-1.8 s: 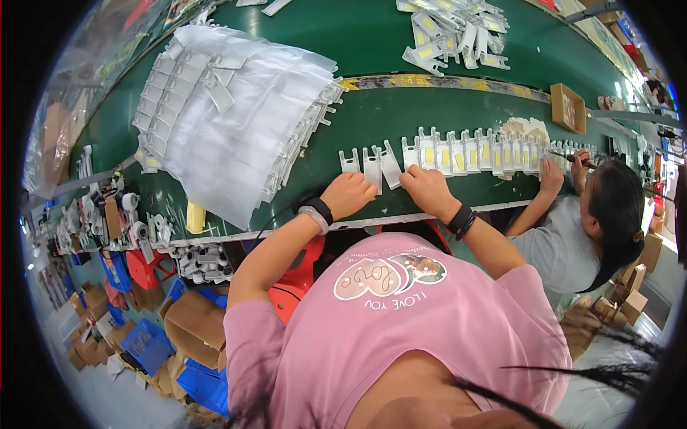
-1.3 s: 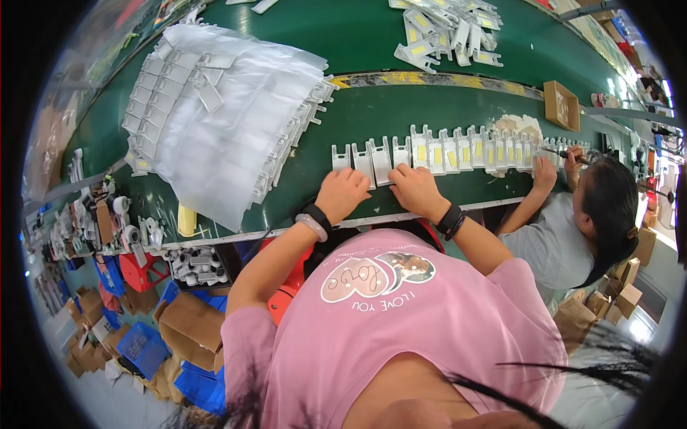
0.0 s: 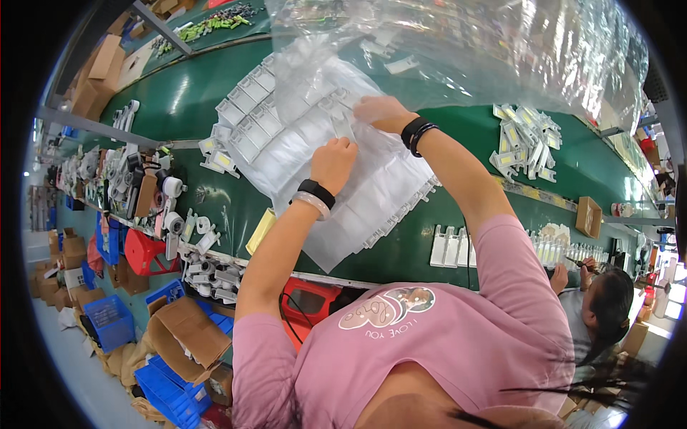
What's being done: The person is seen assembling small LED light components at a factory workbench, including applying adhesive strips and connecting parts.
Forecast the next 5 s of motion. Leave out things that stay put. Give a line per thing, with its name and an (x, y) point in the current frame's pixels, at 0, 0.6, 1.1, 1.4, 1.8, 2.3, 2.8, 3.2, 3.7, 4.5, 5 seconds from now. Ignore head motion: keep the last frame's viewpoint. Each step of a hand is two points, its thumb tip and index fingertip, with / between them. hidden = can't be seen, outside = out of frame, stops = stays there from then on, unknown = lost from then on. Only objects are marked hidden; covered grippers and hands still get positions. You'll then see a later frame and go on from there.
yellow adhesive strip sheet: (261, 232) (261, 232) (261, 232) (261, 232) (261, 232) (261, 232) (253, 232) (383, 290) (453, 281) (475, 296) (476, 286)
white plastic lamp housing: (342, 129) (403, 255) (387, 246) (383, 250) (384, 244) (388, 255) stops
white plastic lamp housing: hidden (421, 207) (410, 247) (398, 258) (405, 248) stops
white plastic lamp housing: (343, 100) (423, 210) (414, 243) (416, 246) (422, 245) stops
left hand: (350, 157)/(350, 153) (396, 281)/(399, 277) (383, 273)/(386, 270) (385, 280)/(390, 266) (398, 274)/(402, 258) (381, 292)/(381, 282) (247, 245)/(240, 238) (345, 296)/(362, 280) (441, 290)/(436, 260) (467, 291)/(465, 282) (467, 279)/(464, 276)
right hand: (364, 118)/(361, 116) (433, 224)/(430, 219) (417, 267)/(417, 264) (414, 272)/(411, 265) (421, 267)/(421, 262) (427, 273)/(429, 265) (410, 286)/(410, 281) (408, 296)/(394, 269) (465, 285)/(463, 270) (482, 257)/(486, 255) (481, 272)/(485, 265)

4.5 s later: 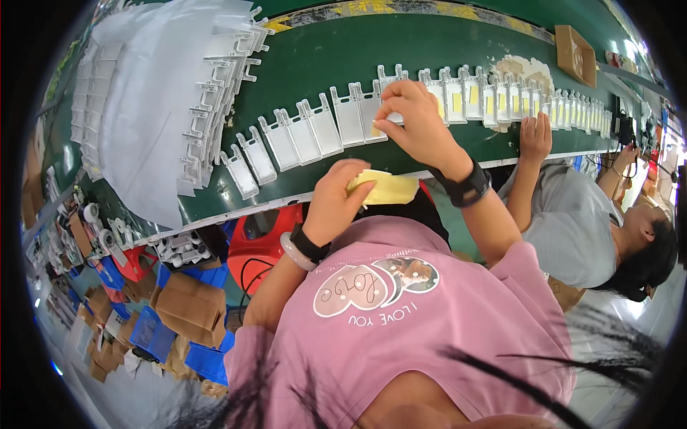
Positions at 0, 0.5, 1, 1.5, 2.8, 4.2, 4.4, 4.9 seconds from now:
yellow adhesive strip sheet: (384, 188) (380, 174) (373, 188) (364, 193) (340, 210) (280, 186) (272, 188) (302, 203)
left hand: (370, 183)/(366, 169) (362, 165)/(363, 159) (348, 175)/(348, 167) (339, 177)/(343, 171) (324, 196)/(322, 194) (259, 193)/(274, 179) (283, 184)/(317, 180) (286, 200)/(285, 184)
right hand: (382, 124)/(385, 119) (383, 149)/(387, 137) (352, 120)/(355, 114) (354, 176)/(357, 168) (327, 189)/(331, 179) (294, 187)/(263, 161) (289, 201)/(273, 179) (322, 203)/(314, 183)

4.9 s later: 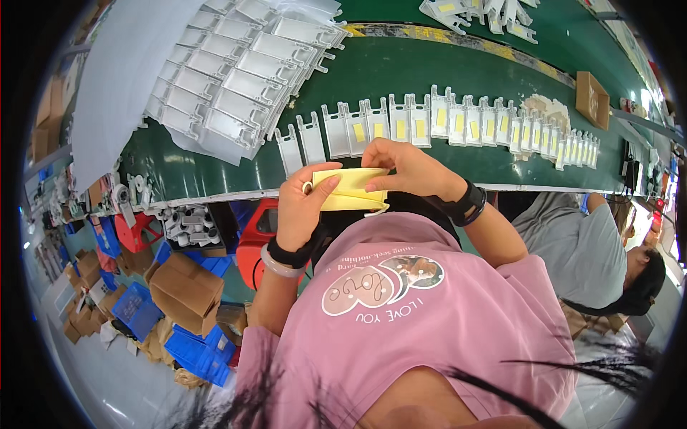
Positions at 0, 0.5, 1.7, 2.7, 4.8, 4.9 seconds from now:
yellow adhesive strip sheet: (350, 189) (346, 201) (329, 205) (314, 206) (167, 176) (173, 166)
left hand: (338, 182)/(337, 168) (327, 186)/(325, 187) (305, 194)/(310, 196) (290, 198)/(296, 200) (152, 168)/(145, 172) (151, 168)/(148, 173)
right hand: (369, 192)/(364, 174) (372, 191)/(375, 181) (343, 184)/(344, 175) (317, 194)/(319, 186) (330, 166)/(331, 164) (329, 167)/(330, 164)

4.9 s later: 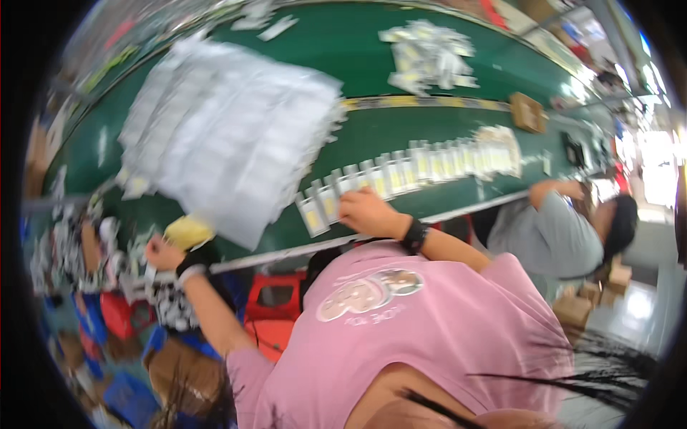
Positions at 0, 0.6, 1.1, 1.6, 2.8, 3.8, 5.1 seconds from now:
small cardboard box: (528, 113) (528, 113) (528, 113) (532, 118) (480, 97) stops
handful of small white parts: hidden hidden hidden hidden hidden (477, 97) (390, 208)
left hand: (155, 233)/(151, 238) (150, 227)/(149, 223) (150, 228)/(146, 217) (258, 206)/(264, 197) (329, 203)/(338, 198) (368, 192)/(375, 187) (385, 188)/(403, 186)
right hand: (345, 220)/(346, 217) (377, 209)/(379, 206) (444, 148)/(446, 134) (515, 125)/(521, 123) (462, 113)/(463, 116) (475, 87)/(473, 89) (407, 209)/(405, 202)

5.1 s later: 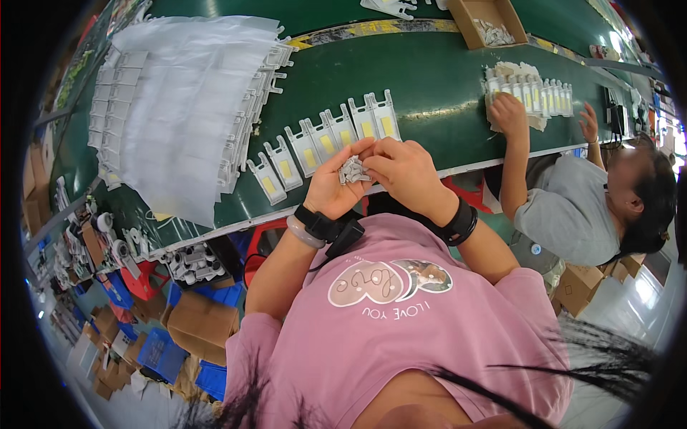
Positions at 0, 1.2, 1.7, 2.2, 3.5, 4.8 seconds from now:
handful of small white parts: (353, 171) (372, 161) (381, 156) (380, 155) (373, 164) (371, 161)
white plastic lamp housing: (385, 119) (385, 119) (384, 121) (383, 114) (379, 105) (379, 105)
left hand: (346, 146)/(370, 140) (382, 150)/(387, 156) (383, 134)/(392, 127) (382, 134)/(391, 126) (363, 141)/(372, 133) (368, 154)/(375, 162)
right hand: (374, 173)/(370, 165) (401, 149)/(400, 144) (391, 111)/(388, 106) (397, 136)/(394, 126) (379, 155)/(371, 147) (389, 151)/(388, 148)

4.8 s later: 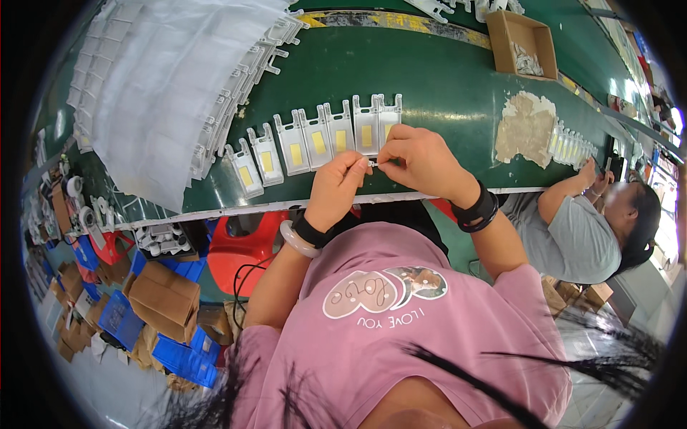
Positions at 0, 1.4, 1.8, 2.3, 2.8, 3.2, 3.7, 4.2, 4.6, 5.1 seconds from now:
handful of small white parts: (365, 168) hidden hidden hidden hidden hidden hidden (319, 173) (311, 186) hidden
left hand: (364, 161)/(368, 170) (370, 147)/(376, 156) (365, 151)/(371, 162) (348, 150)/(352, 162) (336, 146)/(342, 156) (340, 148)/(349, 144) (341, 150)/(351, 147) (319, 153)/(333, 152) (318, 155)/(325, 164) (310, 149)/(326, 152)
right hand: (387, 163)/(387, 160) (377, 121)/(376, 119) (376, 144)/(370, 113) (380, 133)/(369, 114) (354, 162)/(352, 156) (352, 127)/(351, 123) (359, 143)/(347, 127) (351, 158)/(342, 147) (337, 170)/(331, 163) (329, 134)/(328, 128)

